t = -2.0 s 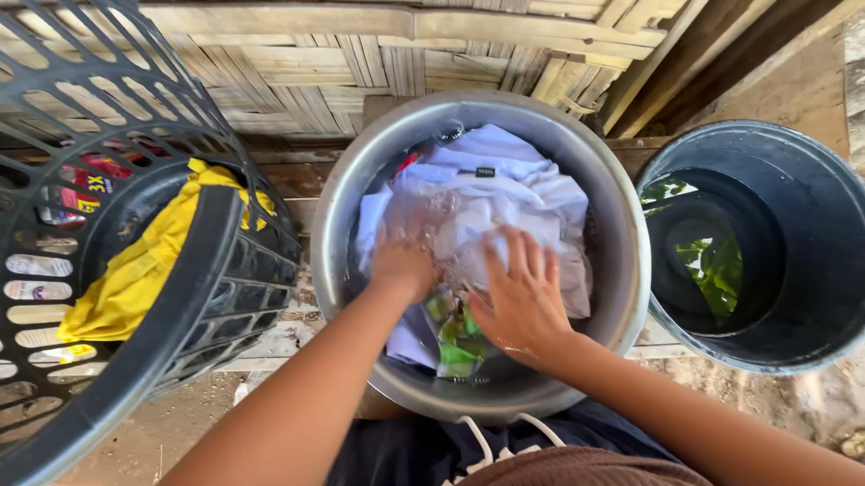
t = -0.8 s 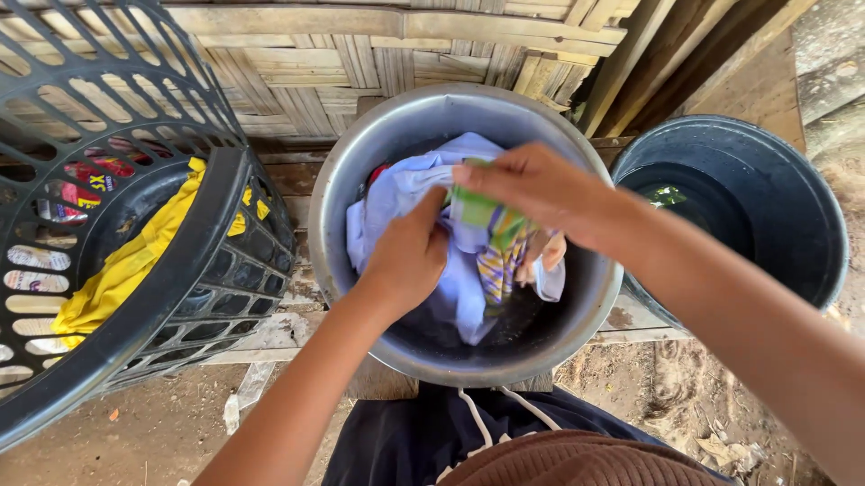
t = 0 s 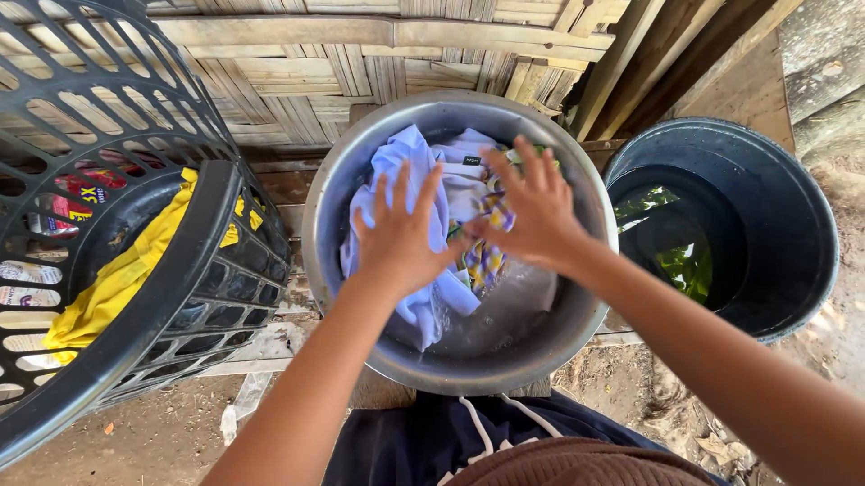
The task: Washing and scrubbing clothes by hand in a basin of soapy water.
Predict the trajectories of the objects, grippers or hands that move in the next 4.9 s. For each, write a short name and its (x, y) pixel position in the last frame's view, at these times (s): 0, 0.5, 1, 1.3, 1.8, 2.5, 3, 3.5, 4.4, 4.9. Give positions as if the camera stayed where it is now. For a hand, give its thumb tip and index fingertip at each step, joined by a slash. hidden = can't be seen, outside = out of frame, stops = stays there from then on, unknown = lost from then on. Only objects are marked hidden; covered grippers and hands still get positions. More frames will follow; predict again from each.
small beige cloth: hidden hidden hidden hidden (530, 230) (526, 223) (520, 206) (514, 190) (459, 191) (494, 232)
purple, yellow and green plaid cloth: (489, 236) (490, 193) (499, 198) (477, 233) (492, 161) (451, 180) (471, 224) (451, 225) stops
lavender garment: (403, 229) (399, 185) (400, 203) (403, 209) (435, 258) (410, 250) (381, 208) (371, 213) stops
white shirt with black label: (470, 182) (467, 170) (469, 183) (482, 195) (499, 272) (495, 262) (491, 245) (499, 262) stops
left hand: (459, 238)/(431, 164) (444, 287)/(459, 193) (427, 274)/(429, 230) (427, 257)/(438, 221) (458, 189)/(449, 165) (396, 192)/(389, 180) (478, 259)/(465, 200) (478, 161)/(487, 174) (396, 122)/(394, 125) (471, 212)/(477, 245)
right hand: (469, 231)/(487, 151) (460, 252)/(475, 188) (476, 256)/(481, 219) (504, 262)/(501, 188) (518, 161)/(504, 142) (498, 166)/(477, 144) (517, 247)/(522, 222) (529, 173)/(510, 176) (526, 218)/(511, 241) (538, 177)/(532, 189)

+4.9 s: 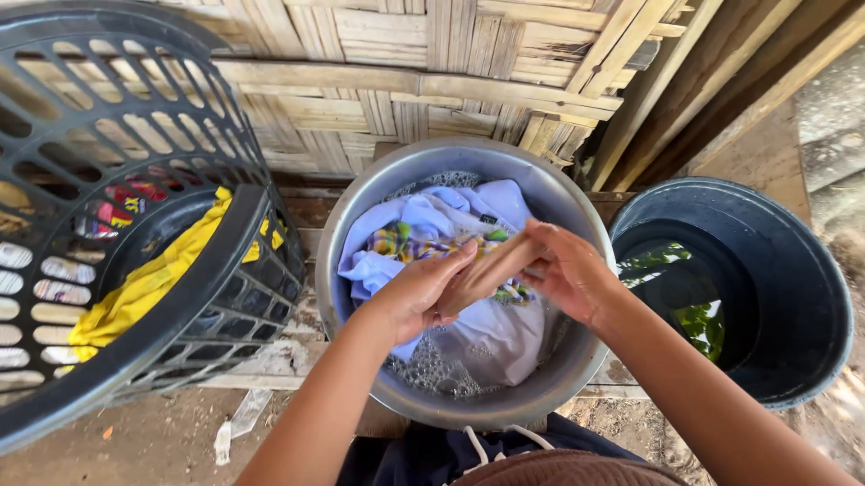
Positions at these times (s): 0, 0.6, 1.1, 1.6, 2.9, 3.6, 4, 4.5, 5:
small beige cloth: (489, 270) (472, 255) (478, 264) (471, 259) hidden hidden hidden (442, 276) (459, 261)
left hand: (468, 250)/(472, 281) (432, 218)/(427, 242) (377, 228)/(404, 213) (391, 230)/(426, 231) (436, 239)/(460, 250) (439, 219)/(463, 229) (466, 219)/(480, 243) (465, 206)/(476, 217) (454, 197)/(453, 218)
right hand: (535, 222)/(528, 233) (539, 220)/(509, 233) (495, 247)/(475, 239) (554, 218)/(520, 215) (386, 276)/(391, 275) (447, 278)/(455, 276) (409, 282)/(407, 277) (427, 254)/(423, 259) (471, 202)/(476, 214)

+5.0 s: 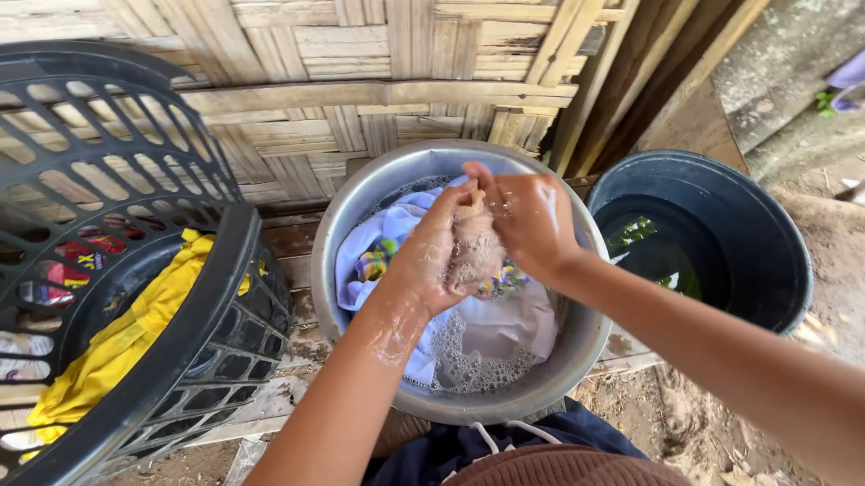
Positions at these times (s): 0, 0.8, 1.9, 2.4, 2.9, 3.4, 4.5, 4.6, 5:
small beige cloth: (474, 246) (452, 279) (463, 236) (457, 285) (448, 254) (441, 267) (442, 278) (447, 282) (462, 296)
left hand: (465, 180)/(469, 198) (410, 284)/(402, 286) (415, 215)/(438, 212) (453, 226)/(463, 232) (418, 209)/(440, 223) (404, 247)/(402, 271) (421, 215)/(454, 230) (418, 223)/(433, 252) (416, 229)/(431, 245)
right hand: (474, 187)/(478, 200) (486, 225)/(490, 248) (503, 180)/(492, 199) (429, 242)/(441, 250) (463, 243)/(451, 242) (464, 262)/(457, 273) (449, 234)/(471, 260) (430, 282)/(439, 287) (350, 275)/(386, 297)

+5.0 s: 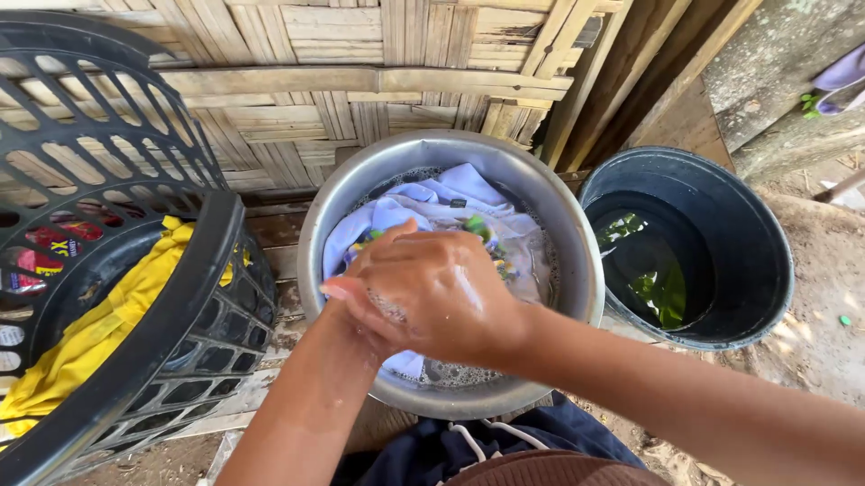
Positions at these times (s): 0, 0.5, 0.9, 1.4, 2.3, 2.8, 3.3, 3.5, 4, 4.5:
small beige cloth: (456, 290) (470, 305) (457, 361) (477, 269) (465, 267) (475, 254) (475, 269) (474, 292) (477, 262) (471, 293)
left hand: (409, 221)/(426, 238) (451, 299)/(432, 279) (441, 354)/(438, 334) (432, 260)/(443, 274) (471, 224)/(466, 229) (456, 226)/(479, 255) (456, 285)/(436, 239) (445, 283)/(448, 279) (467, 272)/(455, 297) (438, 240)/(433, 242)
right hand: (342, 268)/(378, 291) (482, 288)/(476, 289) (477, 347)/(476, 329) (491, 205)/(482, 221) (460, 217)/(454, 211) (473, 179)/(489, 218) (480, 275)/(435, 253) (487, 266)/(458, 247) (484, 216)/(465, 224) (443, 271)/(447, 293)

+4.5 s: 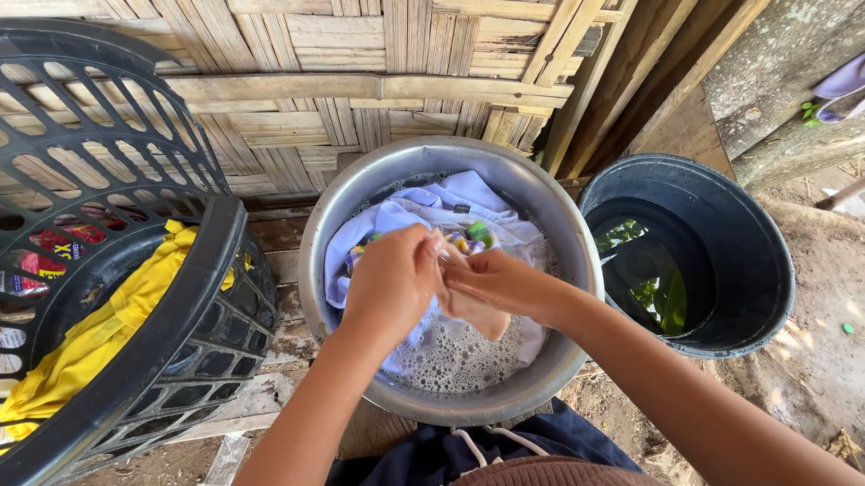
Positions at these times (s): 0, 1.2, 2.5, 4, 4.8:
small beige cloth: (470, 297) hidden (434, 283) (414, 269) (430, 307)
left hand: (438, 244)/(433, 246) (424, 215)/(426, 232) (409, 230)/(441, 271) (320, 210)/(344, 207) (420, 261)/(418, 295)
right hand: (443, 274)/(447, 297) (378, 235)/(411, 247) (440, 261)/(457, 295) (466, 359)/(473, 338) (446, 304)/(440, 293)

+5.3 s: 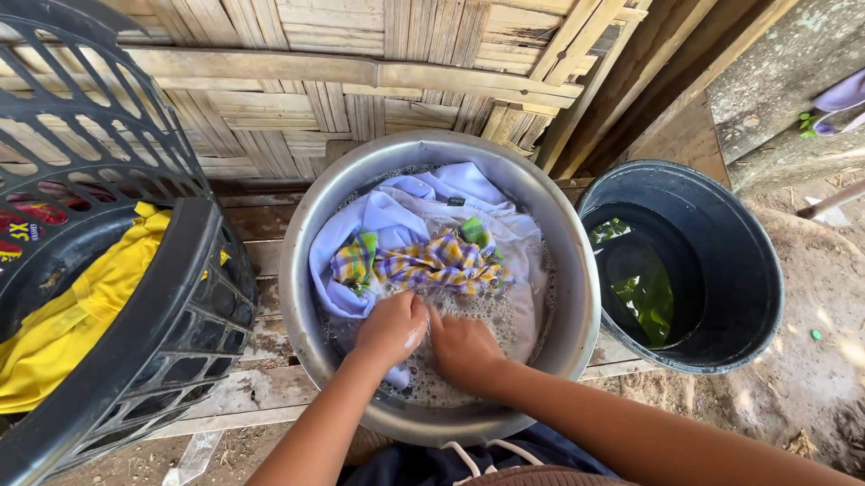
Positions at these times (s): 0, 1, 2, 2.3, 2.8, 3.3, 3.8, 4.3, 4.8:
small beige cloth: hidden hidden (456, 282) (467, 290) (484, 301) (462, 365) (440, 365) (461, 289) (454, 312)
left hand: (419, 299)/(413, 310) (440, 243)/(467, 255) (426, 253)/(437, 277) (415, 267)/(437, 294) (448, 281)/(457, 302) (434, 351)/(421, 344) (402, 352)/(397, 336) (441, 293)/(448, 289) (442, 248)/(454, 268)
right hand: (440, 354)/(435, 308) (345, 300)/(404, 307) (450, 224)/(469, 260) (413, 317)/(424, 326) (533, 250)/(521, 271) (495, 372)/(483, 348) (470, 372)/(477, 359) (488, 259)/(467, 271) (440, 231)/(462, 258)

